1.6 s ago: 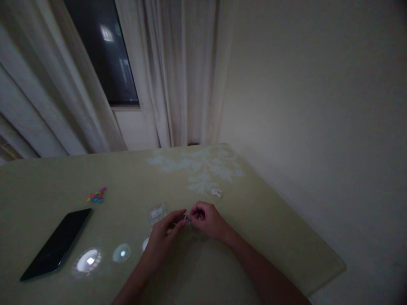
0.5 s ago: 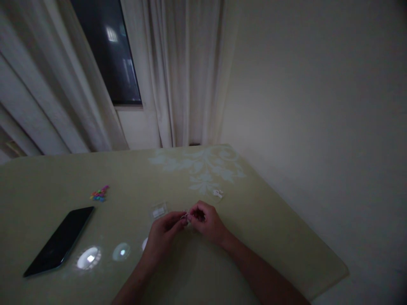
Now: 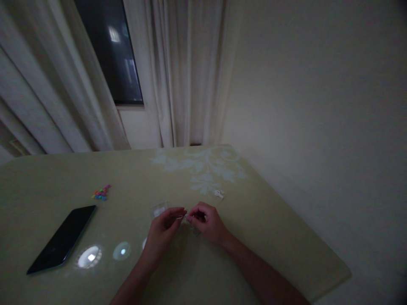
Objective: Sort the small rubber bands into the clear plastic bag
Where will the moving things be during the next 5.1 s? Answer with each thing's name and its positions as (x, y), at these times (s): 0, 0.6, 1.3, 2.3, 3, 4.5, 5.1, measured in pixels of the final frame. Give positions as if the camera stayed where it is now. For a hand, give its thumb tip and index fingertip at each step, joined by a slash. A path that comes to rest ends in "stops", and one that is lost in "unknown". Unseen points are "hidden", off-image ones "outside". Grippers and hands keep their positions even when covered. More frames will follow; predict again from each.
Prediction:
bunch of pale pink rubber bands: (182, 216) (181, 217) (180, 215) (183, 217) (185, 217) (171, 209) (171, 209)
left hand: (183, 217)/(183, 210) (182, 215)/(184, 210) (180, 215)/(184, 211) (182, 217)/(183, 216) (182, 218)/(185, 215) (173, 208)/(172, 205) (172, 208)/(170, 208)

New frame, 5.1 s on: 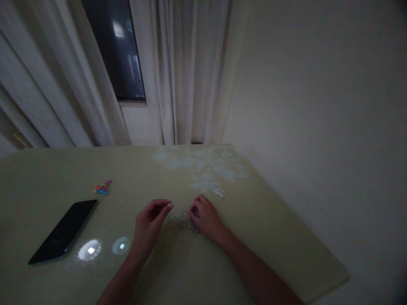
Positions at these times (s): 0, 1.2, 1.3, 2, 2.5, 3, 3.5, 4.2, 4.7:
bunch of pale pink rubber bands: (171, 206) (180, 215) (178, 214) (164, 204) (161, 201) (166, 206) (165, 206) (165, 205) (173, 210)
left hand: (172, 205)/(170, 205) (182, 214)/(181, 214) (181, 212)/(180, 211) (167, 203)/(166, 203) (162, 201)/(159, 199) (167, 205)/(167, 203) (169, 205)/(167, 203) (167, 204)/(166, 203) (173, 211)/(173, 208)
right hand: (191, 211)/(191, 211) (187, 208)/(187, 211) (179, 210)/(180, 212) (168, 198)/(168, 203) (169, 219)/(169, 218) (171, 199)/(173, 201) (165, 204)/(168, 207) (187, 225)/(189, 221) (176, 210)/(177, 210)

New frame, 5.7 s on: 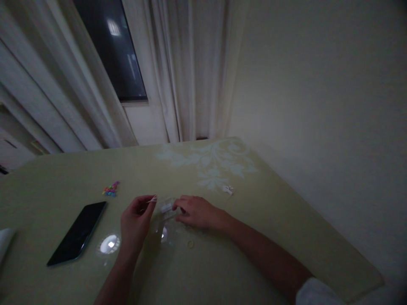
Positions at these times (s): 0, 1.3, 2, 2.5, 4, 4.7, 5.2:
bunch of pale pink rubber bands: (153, 200) hidden (171, 209) (171, 209) (171, 209) (171, 209) hidden
left hand: (157, 199)/(154, 198) (165, 212)/(171, 203) (163, 213)/(168, 214) (157, 218)/(170, 215) (189, 235)/(192, 241) (182, 242)/(186, 245) (186, 218)/(188, 218)
right hand: (177, 220)/(173, 212) (179, 212)/(177, 212) (195, 213)/(193, 212) (190, 221)/(190, 221) (194, 205)/(193, 204) (204, 215)/(201, 214) (197, 212)/(198, 210)

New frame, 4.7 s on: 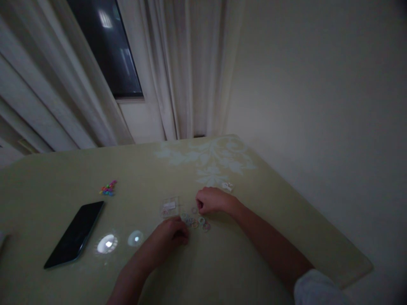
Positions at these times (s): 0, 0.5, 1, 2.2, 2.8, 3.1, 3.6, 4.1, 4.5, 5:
bunch of yellow rubber bands: hidden (189, 213) (185, 207) (181, 207) (174, 201) stops
left hand: (183, 239)/(187, 241) (186, 216)/(188, 215) (184, 211)/(185, 204) (181, 209)/(182, 204) (174, 201)/(171, 201) (176, 203)/(172, 201) (177, 203)/(172, 200) stops
right hand: (203, 212)/(201, 211) (197, 209)/(197, 207) (189, 210)/(190, 208) (180, 208)/(181, 205) (188, 211)/(187, 213) (195, 223)/(193, 218) (195, 215)/(193, 213) (203, 221)/(199, 219) (198, 223)/(199, 219) (197, 214)/(198, 212)

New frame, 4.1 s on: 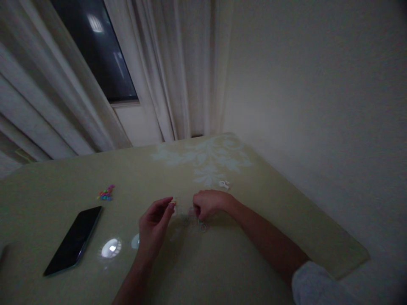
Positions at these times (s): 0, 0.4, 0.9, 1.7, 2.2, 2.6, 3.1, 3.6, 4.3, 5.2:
bunch of yellow rubber bands: (174, 202) (174, 203) (174, 202) (181, 211) (180, 211) (178, 210) (175, 211) (173, 209) stops
left hand: (175, 205)/(171, 199) (174, 204)/(171, 199) (174, 204)/(172, 200) (181, 212)/(182, 209) (181, 211)/(181, 213) (180, 210)/(179, 210) (178, 210)/(175, 208) (176, 207)/(174, 208) (175, 208)/(175, 209) (173, 206)/(172, 205)
right hand: (202, 220)/(198, 218) (196, 222)/(198, 219) (195, 213)/(196, 211) (185, 211)/(185, 209) (185, 210)/(185, 209) (183, 211)/(183, 209) (178, 211)/(177, 206) (176, 210)/(175, 206) (179, 209)/(178, 205) (194, 222)/(193, 220)

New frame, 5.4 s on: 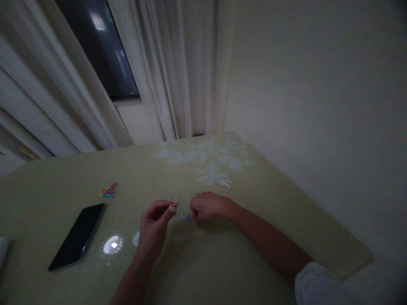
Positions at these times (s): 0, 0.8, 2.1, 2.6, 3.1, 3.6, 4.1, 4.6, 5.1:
bunch of yellow rubber bands: (173, 208) (178, 210) (179, 210) (175, 208) (175, 208) (173, 205) (179, 194) (177, 197) (175, 199)
left hand: (176, 205)/(172, 205) (181, 209)/(177, 207) (182, 209)/(180, 205) (176, 208)/(176, 206) (176, 208)/(177, 203) (173, 205)/(176, 199) (155, 196)/(155, 189) (162, 199)/(164, 193) (186, 214)/(190, 216)
right hand: (197, 223)/(198, 219) (181, 209)/(184, 207) (181, 209)/(183, 208) (176, 209)/(174, 206) (176, 209)/(175, 207) (173, 203)/(173, 204) (178, 193)/(180, 195) (174, 197)/(177, 197) (205, 213)/(207, 214)

